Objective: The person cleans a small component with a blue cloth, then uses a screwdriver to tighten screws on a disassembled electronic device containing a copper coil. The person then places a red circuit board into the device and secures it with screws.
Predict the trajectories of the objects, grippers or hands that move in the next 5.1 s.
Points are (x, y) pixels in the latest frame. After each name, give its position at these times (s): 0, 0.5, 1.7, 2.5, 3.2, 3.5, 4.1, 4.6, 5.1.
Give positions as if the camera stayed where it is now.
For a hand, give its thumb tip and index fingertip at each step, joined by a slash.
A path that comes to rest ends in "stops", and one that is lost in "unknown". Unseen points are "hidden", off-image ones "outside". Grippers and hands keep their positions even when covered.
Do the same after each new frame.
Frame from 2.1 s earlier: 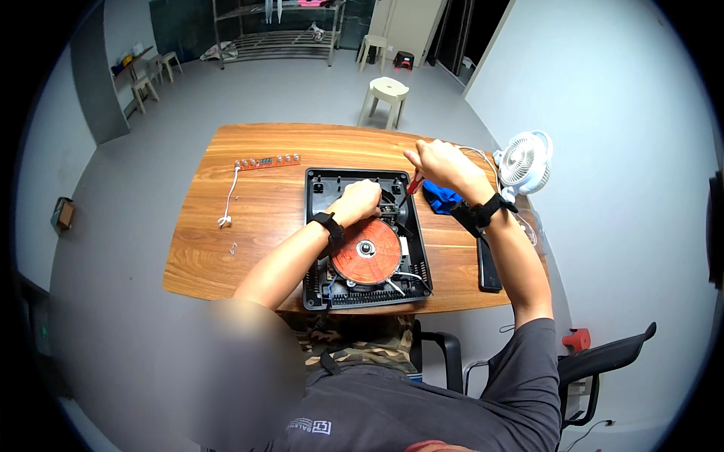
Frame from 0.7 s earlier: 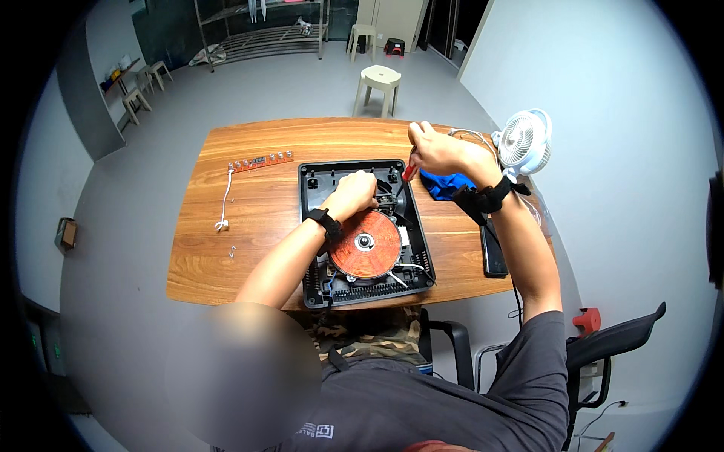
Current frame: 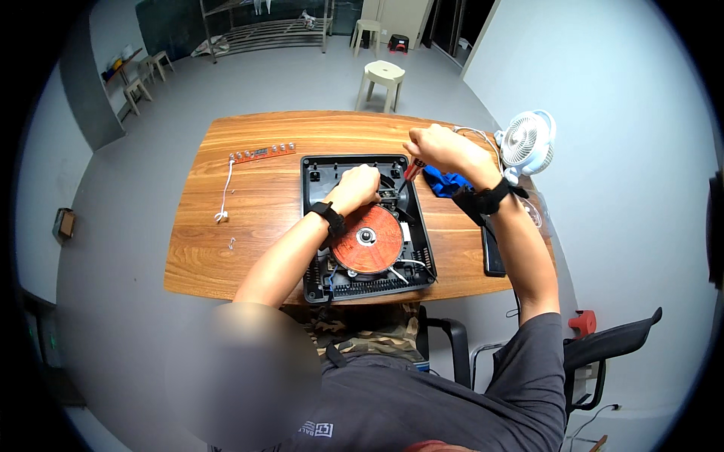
right hand: (406, 147)/(421, 144) (408, 155)/(414, 143) (407, 156)/(411, 142) (411, 151)/(423, 139) (409, 155)/(416, 139) (404, 153)/(417, 148) (408, 150)/(423, 149) (407, 158)/(411, 148) (409, 161)/(420, 151)

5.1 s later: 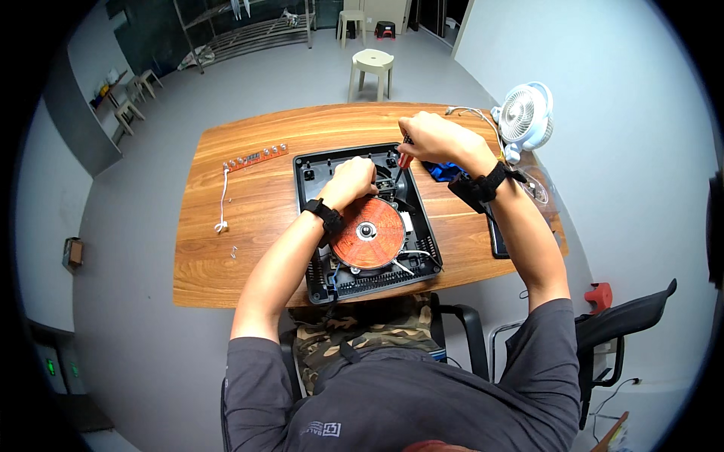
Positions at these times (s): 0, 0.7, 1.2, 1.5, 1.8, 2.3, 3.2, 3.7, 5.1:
red and black screwdriver: (405, 159) (400, 160) (399, 162) (401, 161) (402, 162) (400, 162) (368, 157) (361, 166) (367, 166)
small screw: (231, 201) (231, 201) hidden hidden hidden hidden (325, 195) (331, 197) (340, 193)
left hand: (373, 193)/(368, 183) (365, 184)/(362, 172) (226, 195)/(227, 191) (226, 198)/(228, 195) (228, 197)/(229, 196) (230, 191)/(229, 195) (321, 191)/(321, 183) (328, 196)/(330, 187) (336, 195)/(337, 185)
right hand: (402, 149)/(413, 137) (399, 146)/(409, 143) (395, 149)/(407, 142) (399, 146)/(412, 144) (401, 145)/(410, 145) (401, 144)/(404, 147) (376, 144)/(383, 131) (369, 156)/(376, 141) (374, 155)/(382, 142)

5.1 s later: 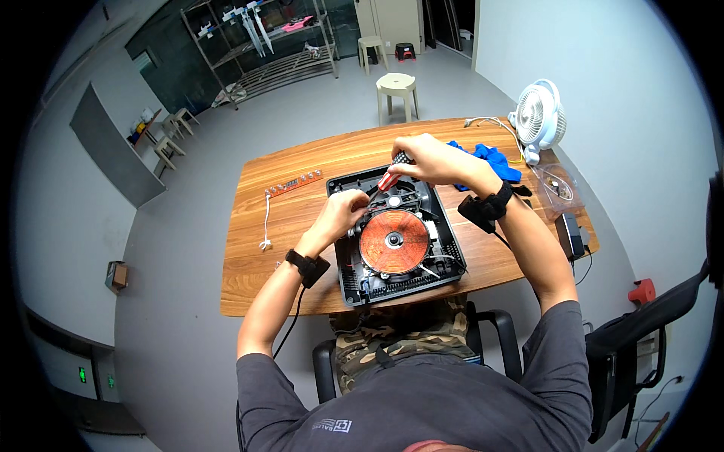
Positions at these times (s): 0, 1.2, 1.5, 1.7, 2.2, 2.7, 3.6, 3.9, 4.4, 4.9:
red and black screwdriver: (387, 181) (373, 182) (372, 183) (372, 184) (368, 185) stops
right hand: (391, 170)/(398, 158) (373, 178)/(376, 163) (372, 178)/(376, 164) (370, 179)/(375, 164) (365, 179)/(368, 163) (353, 166)/(374, 166) (356, 167)/(363, 152) (351, 166)/(360, 154) (352, 168)/(357, 159) (351, 168)/(354, 158)

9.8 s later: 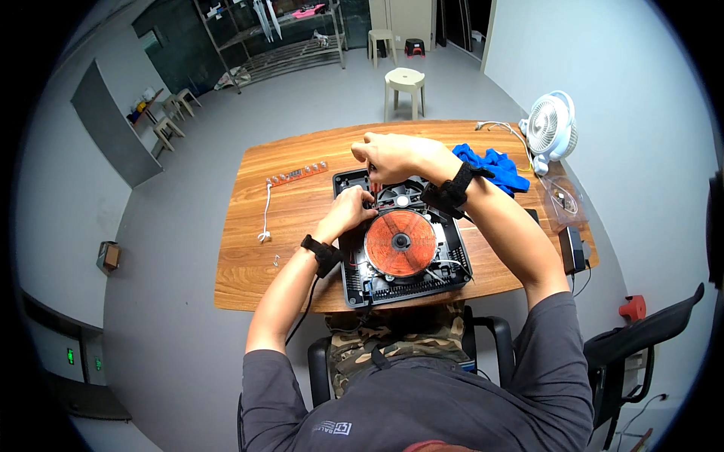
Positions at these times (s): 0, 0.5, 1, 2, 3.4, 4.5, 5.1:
red and black screwdriver: (376, 185) (373, 189) (376, 186) (373, 185) (378, 186) (374, 173) (477, 188)
right hand: (366, 169)/(367, 157) (362, 171)/(372, 161) (363, 168)/(375, 160) (372, 174)/(377, 167) (372, 182)/(388, 168) (376, 166)/(386, 152) (493, 184)/(497, 180)

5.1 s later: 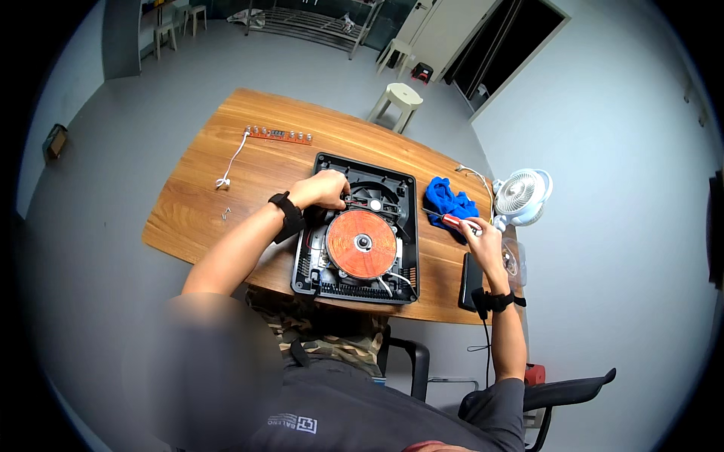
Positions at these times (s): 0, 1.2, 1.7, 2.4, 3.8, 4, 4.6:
red and black screwdriver: (452, 221) (428, 245) stops
red circuit board with white cable: (279, 136) (279, 136) (279, 136) (282, 135) (295, 124) (320, 135) (366, 178)
left hand: (341, 207)/(345, 193) (340, 209)/(345, 193) (342, 208)/(346, 192) (269, 133)/(272, 124) (275, 118)/(272, 117) (298, 126)/(293, 125) (345, 166)/(342, 164)
right hand: (464, 224)/(467, 222) (424, 255)/(435, 251) (428, 234)/(441, 239) (410, 235)/(421, 238) (410, 235)/(419, 237) (409, 234)/(419, 235) (414, 203)/(418, 196)

